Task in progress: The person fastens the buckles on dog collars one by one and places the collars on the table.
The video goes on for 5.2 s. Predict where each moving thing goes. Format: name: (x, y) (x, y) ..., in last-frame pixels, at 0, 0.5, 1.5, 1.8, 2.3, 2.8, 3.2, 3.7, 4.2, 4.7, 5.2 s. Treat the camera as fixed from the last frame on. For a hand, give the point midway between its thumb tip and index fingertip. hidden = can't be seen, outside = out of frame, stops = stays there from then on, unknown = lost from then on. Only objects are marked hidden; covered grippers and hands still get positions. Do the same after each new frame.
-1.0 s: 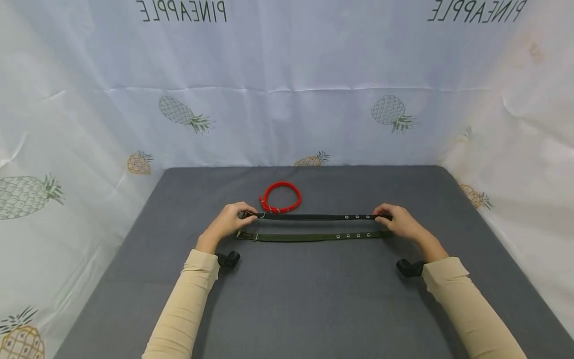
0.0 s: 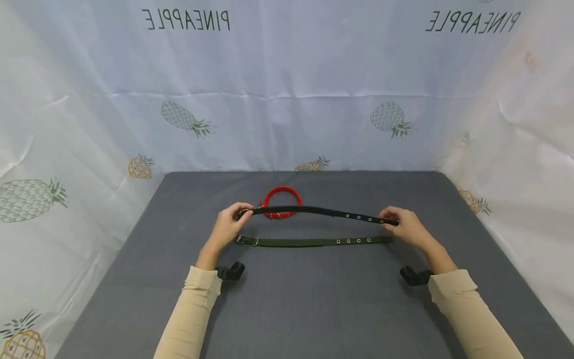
black dog collar: (317, 210) (318, 221) (308, 238) (308, 239) (309, 248) (309, 241) (311, 236) (309, 232) (309, 234) (309, 237) (309, 239)
left hand: (252, 212) (255, 207) (270, 200) (272, 197) (278, 202) (294, 222) (297, 225) (297, 225) (299, 228) (301, 229) (305, 228)
right hand: (383, 224) (379, 219) (345, 212) (338, 209) (323, 210) (315, 217) (318, 216) (316, 222) (314, 225) stops

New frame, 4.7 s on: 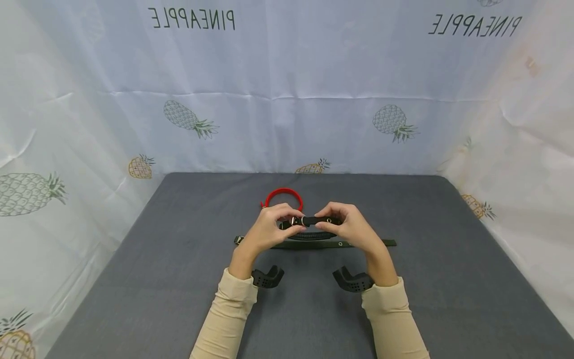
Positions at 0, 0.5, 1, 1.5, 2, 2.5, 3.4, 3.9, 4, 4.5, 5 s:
black dog collar: (311, 236) (312, 239) (312, 240) (309, 243) (308, 247) (305, 245) (306, 244) (308, 244) (310, 242) (314, 237) (314, 242)
left hand: (304, 228) (307, 228) (306, 224) (305, 224) (302, 216) (301, 215) (303, 217) (300, 213) (301, 213) (295, 206) (289, 200)
right hand: (316, 225) (314, 225) (317, 223) (313, 223) (310, 216) (306, 216) (305, 218) (308, 216) (310, 216) (314, 213) (316, 211)

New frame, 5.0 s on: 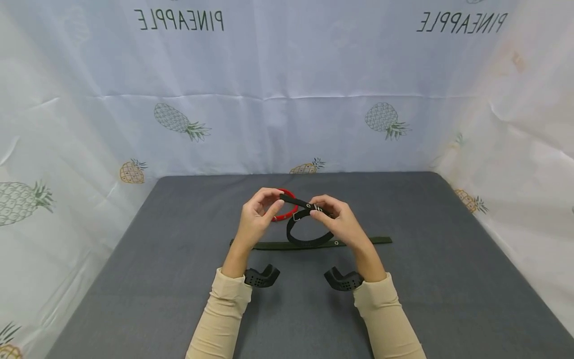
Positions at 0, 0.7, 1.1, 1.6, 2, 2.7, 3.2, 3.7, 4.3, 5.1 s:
left hand: (282, 200) (293, 207) (302, 211) (304, 215) (302, 215) (301, 216) (299, 219) (305, 223) (302, 219) (302, 217)

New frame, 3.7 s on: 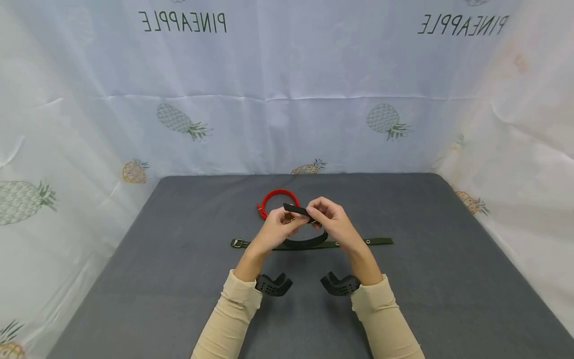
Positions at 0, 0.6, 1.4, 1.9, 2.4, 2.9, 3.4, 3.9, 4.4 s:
right hand: (307, 212) (310, 209) (313, 207) (315, 204) (315, 205) (312, 208) (310, 215) (309, 217) (310, 220)

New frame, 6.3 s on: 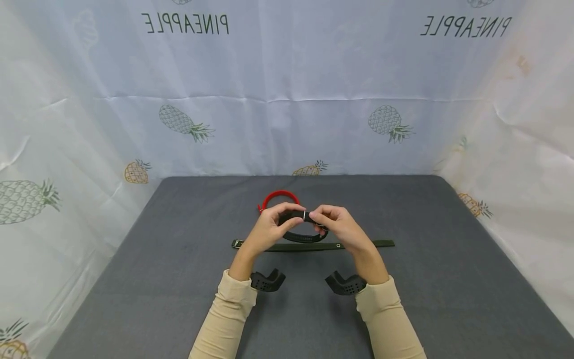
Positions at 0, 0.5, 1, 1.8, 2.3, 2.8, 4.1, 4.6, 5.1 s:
black dog collar: (303, 238) (300, 234) (297, 234) (302, 226) (317, 212) (322, 200) (323, 200) (321, 204) (321, 205)
left hand: (304, 218) (298, 212) (290, 204) (280, 199) (278, 201) (275, 201) stops
right hand: (312, 222) (314, 214) (314, 215) (318, 211) (328, 206) (332, 206) (327, 213) (323, 219) (323, 221)

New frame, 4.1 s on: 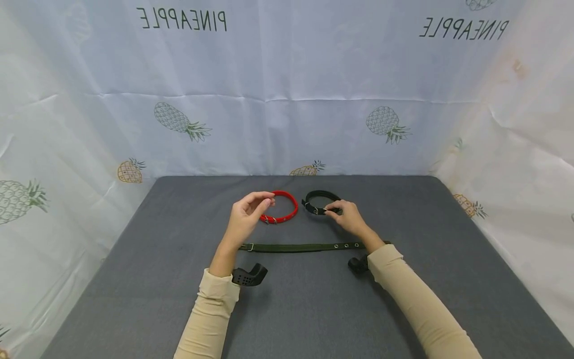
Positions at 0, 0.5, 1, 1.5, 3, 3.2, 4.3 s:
olive green dog collar: (310, 247) (310, 247) (310, 247) (310, 247) (310, 247) (311, 248) (312, 234)
left hand: (271, 201) (269, 200) (271, 201) (273, 203) (247, 249) (246, 250) (243, 233)
right hand: (326, 213) (322, 220) (321, 222) (326, 218) (376, 247) (376, 249) (380, 236)

